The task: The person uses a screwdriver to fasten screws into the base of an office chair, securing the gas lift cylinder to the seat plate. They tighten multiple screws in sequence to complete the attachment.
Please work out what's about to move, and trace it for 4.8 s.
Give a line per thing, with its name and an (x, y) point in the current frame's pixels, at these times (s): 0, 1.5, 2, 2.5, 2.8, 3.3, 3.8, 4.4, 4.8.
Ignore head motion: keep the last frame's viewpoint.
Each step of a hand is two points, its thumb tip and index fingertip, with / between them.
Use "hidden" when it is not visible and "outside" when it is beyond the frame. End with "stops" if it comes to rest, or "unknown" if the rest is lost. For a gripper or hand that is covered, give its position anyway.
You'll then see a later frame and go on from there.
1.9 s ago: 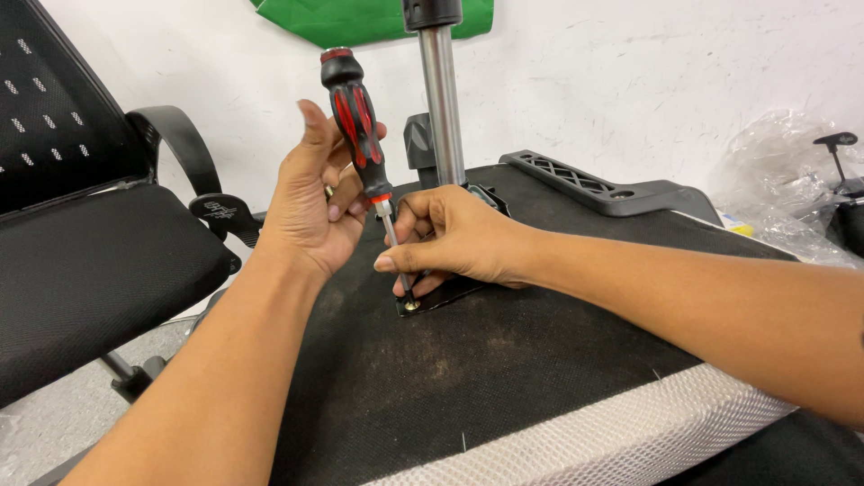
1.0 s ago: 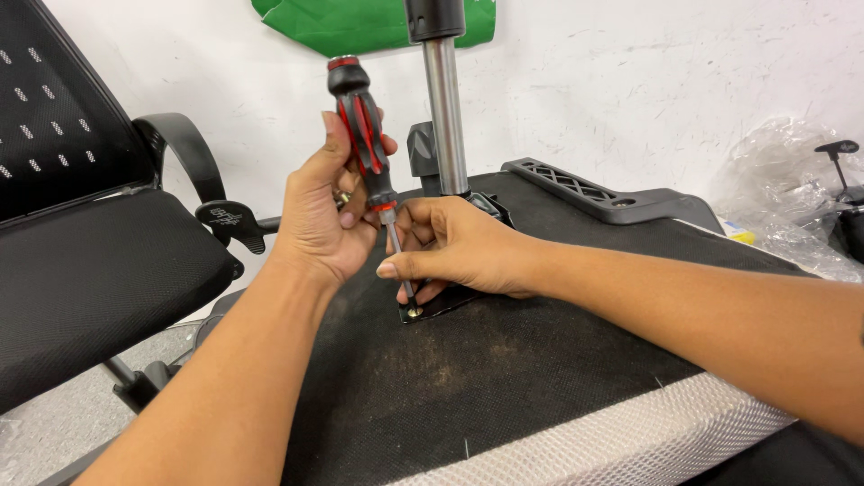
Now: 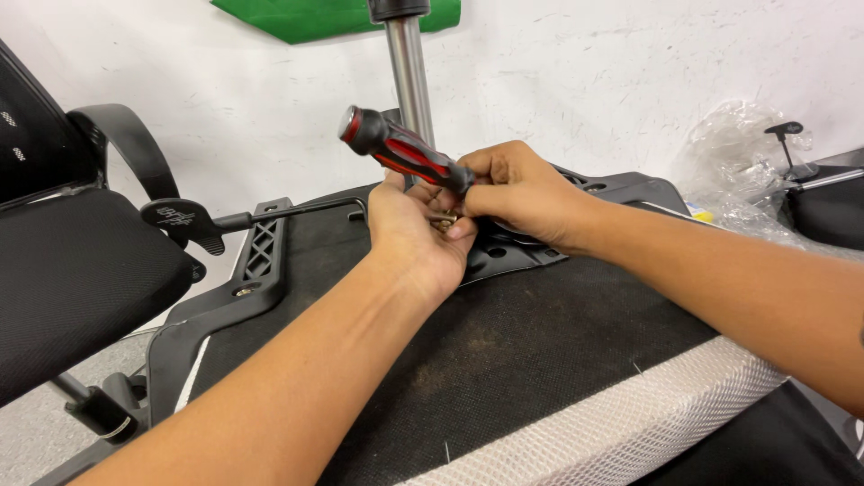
red and black screwdriver: (429, 162) (458, 163) (459, 163) (458, 159) (482, 142) (525, 151) (545, 171) (540, 174) (537, 161)
small brass screw: (445, 220) (470, 234) (466, 225) (468, 222) (487, 204) (531, 202) (544, 239) (547, 243) hidden
left hand: (392, 167)/(440, 172) (413, 158)/(487, 188) (410, 160)/(492, 190) (413, 162)/(491, 203) (477, 182)/(488, 203) (530, 197)/(533, 199) (551, 217)/(540, 232) (556, 227)/(537, 243) (562, 238)/(542, 243)
right hand: (466, 206)/(443, 204) (467, 213)/(486, 224) (472, 209)/(490, 220) (472, 204)/(492, 215) (493, 189)/(515, 195) (548, 193)/(560, 198) (564, 226)/(556, 220) (558, 226)/(555, 222) (550, 183)/(564, 207)

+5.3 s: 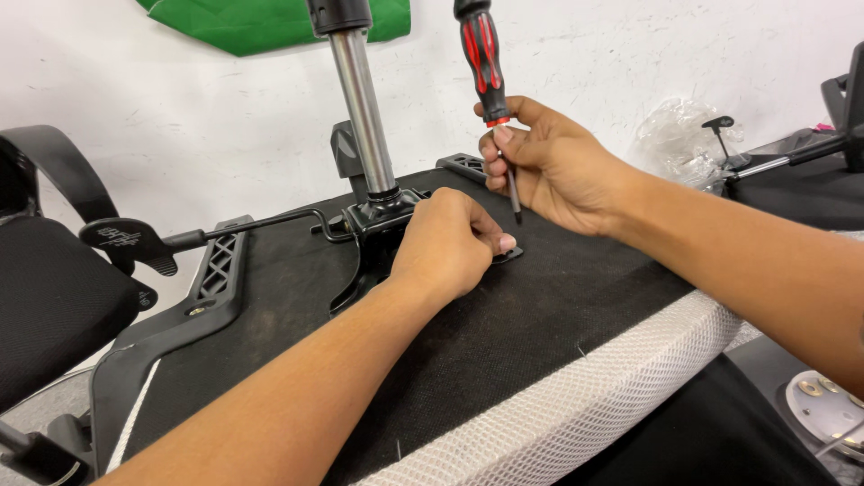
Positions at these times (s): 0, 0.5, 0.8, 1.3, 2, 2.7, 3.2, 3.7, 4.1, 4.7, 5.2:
red and black screwdriver: (491, 97) (501, 101) (513, 102) (500, 103) (506, 103) (518, 105) (517, 105) (511, 105) (511, 104) (516, 107) (529, 104)
left hand: (514, 244)/(496, 244) (506, 246)/(491, 248) (507, 246)/(493, 242) (511, 231)/(499, 234) (507, 239)/(499, 232) (518, 253)/(494, 243) (522, 230)/(503, 242) (515, 230)/(502, 238) (508, 231)/(498, 233) (519, 223)/(504, 233) (514, 226)/(506, 233)
right hand: (495, 130)/(476, 111) (492, 144)/(486, 117) (497, 150)/(500, 125) (490, 164)/(509, 120) (495, 171)/(500, 170) (498, 172)/(499, 170) (489, 172)/(505, 161) (490, 137)/(508, 126) (500, 91)/(490, 83) (510, 80)/(491, 87) (507, 96)/(509, 96)

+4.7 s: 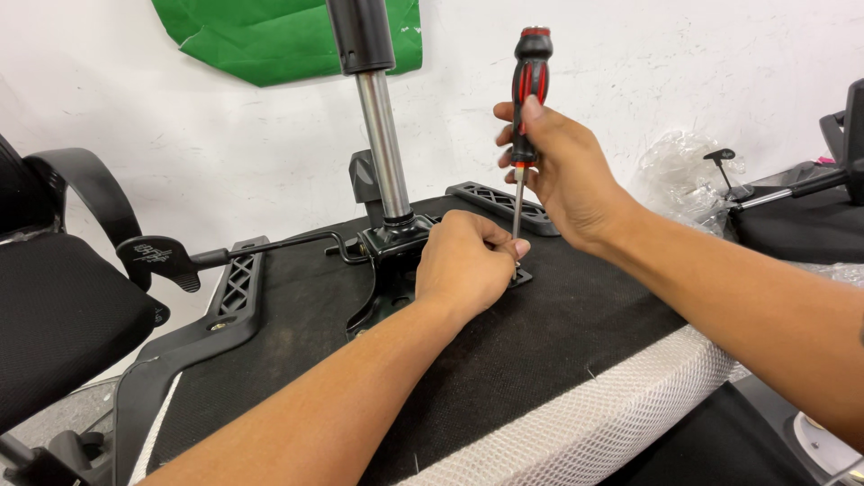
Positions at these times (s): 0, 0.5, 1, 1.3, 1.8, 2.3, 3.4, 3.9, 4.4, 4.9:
left hand: (526, 246)/(512, 254) (521, 249)/(513, 255) (528, 242)/(513, 247) (522, 239)/(513, 253) (517, 239)/(511, 249) (525, 235)/(516, 247) (522, 232)/(514, 243) (517, 236)/(521, 245) (514, 234)/(516, 235) (523, 234)/(522, 240)
right hand: (521, 115)/(502, 119) (518, 128)/(519, 127) (504, 134)/(500, 133) (503, 145)/(498, 130) (506, 151)/(501, 124) (498, 141)/(496, 128) (503, 125)/(510, 120) (500, 131)/(517, 121) (485, 146)/(519, 129) (486, 135)/(498, 129)

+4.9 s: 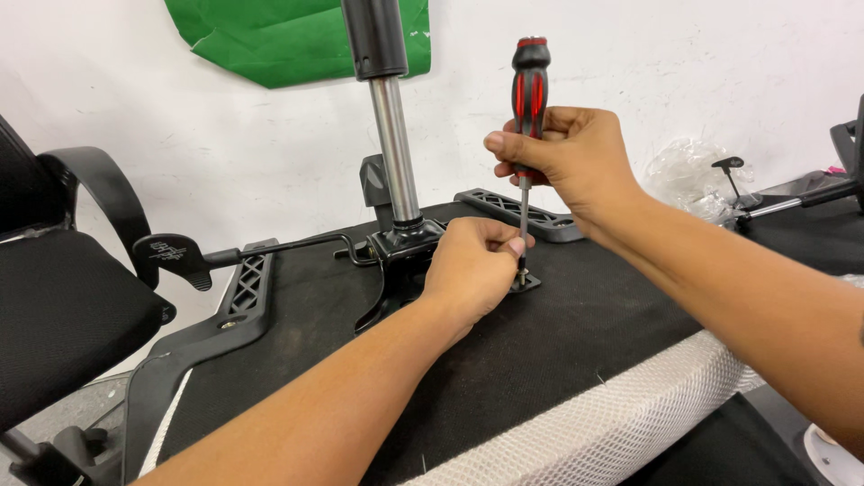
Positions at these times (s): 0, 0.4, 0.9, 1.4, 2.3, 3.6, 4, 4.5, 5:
red and black screwdriver: (528, 142) (524, 146) (535, 143) (537, 143) (537, 146) (529, 144) (503, 151) (519, 146) (541, 144)
left hand: (530, 238)/(528, 244) (532, 241)/(523, 252) (523, 242)/(529, 250) (537, 244)/(527, 243) (536, 245)/(524, 260) (541, 242)/(526, 231) (529, 236)/(526, 246) (536, 236)/(520, 225) (531, 234)/(528, 239)
right hand: (495, 140)/(506, 134) (518, 111)/(509, 125) (505, 124)/(505, 118) (500, 141)/(537, 136) (515, 121)/(512, 117) (487, 162)/(524, 138) (518, 138)/(495, 128) (515, 151)/(509, 140) (510, 145)/(516, 125)

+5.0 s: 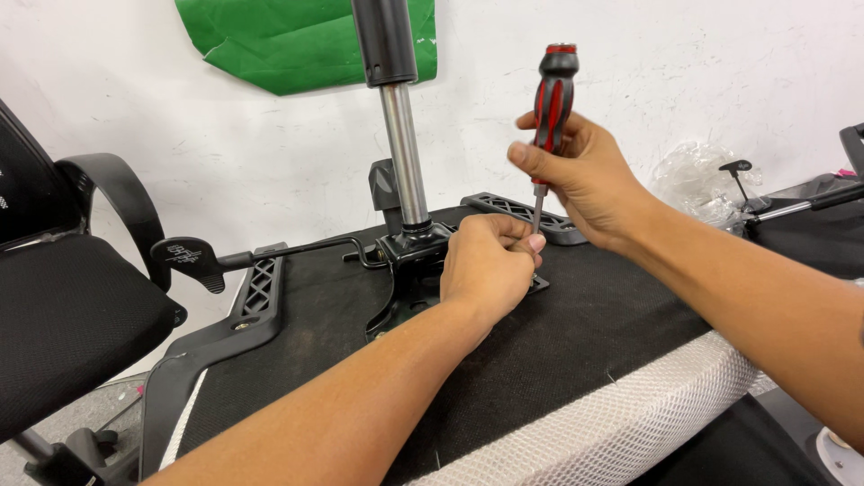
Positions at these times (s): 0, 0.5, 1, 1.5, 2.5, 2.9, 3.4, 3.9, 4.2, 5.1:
red and black screwdriver: (547, 149) (538, 150) (533, 150) (538, 151) (524, 151) (504, 160) (516, 150) (525, 152) (532, 150) (537, 146)
left hand: (538, 238)/(535, 242) (533, 238)/(538, 243) (535, 236)/(536, 245) (547, 243)/(536, 245) (541, 233)/(538, 238) (524, 236)/(533, 239) (534, 227)/(535, 231) (533, 227)/(529, 219) (543, 232)/(537, 234) (541, 232)/(535, 238)
right hand: (516, 150)/(522, 130) (514, 161)/(529, 143) (540, 133)/(510, 130) (495, 166)/(529, 153) (493, 157)/(503, 149) (511, 155)/(493, 141) (498, 158)/(509, 136) (503, 164)/(519, 145) (503, 154)/(511, 139) (515, 135)/(500, 137)

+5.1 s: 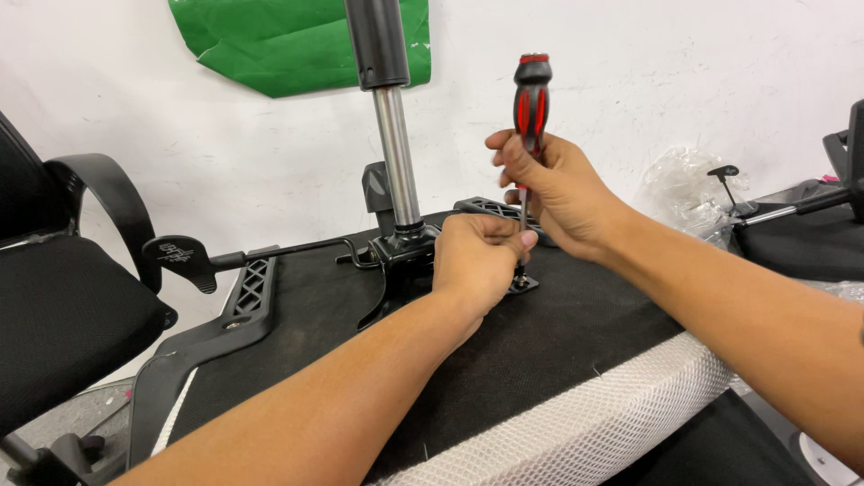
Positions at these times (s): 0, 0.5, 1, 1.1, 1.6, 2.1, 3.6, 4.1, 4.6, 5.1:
red and black screwdriver: (528, 151) (512, 156) (512, 162) (507, 162) (528, 160) (510, 160) (538, 159) (520, 160) (534, 159) (513, 163)
left hand: (532, 235)/(526, 241) (521, 226)/(530, 224) (528, 228)/(526, 240) (526, 227)/(524, 241) (533, 229)/(527, 230) (524, 232)/(529, 239) (531, 242)/(528, 247) (521, 240)/(533, 240) (535, 237)/(529, 242) (523, 234)/(535, 231)
right hand: (507, 140)/(493, 142) (509, 157)/(503, 140) (525, 137)/(500, 142) (522, 140)/(493, 145) (481, 188)/(503, 163) (502, 152)/(488, 143) (503, 146)/(509, 144) (507, 162)/(517, 150) (504, 148)/(510, 144) (499, 172)/(512, 160)

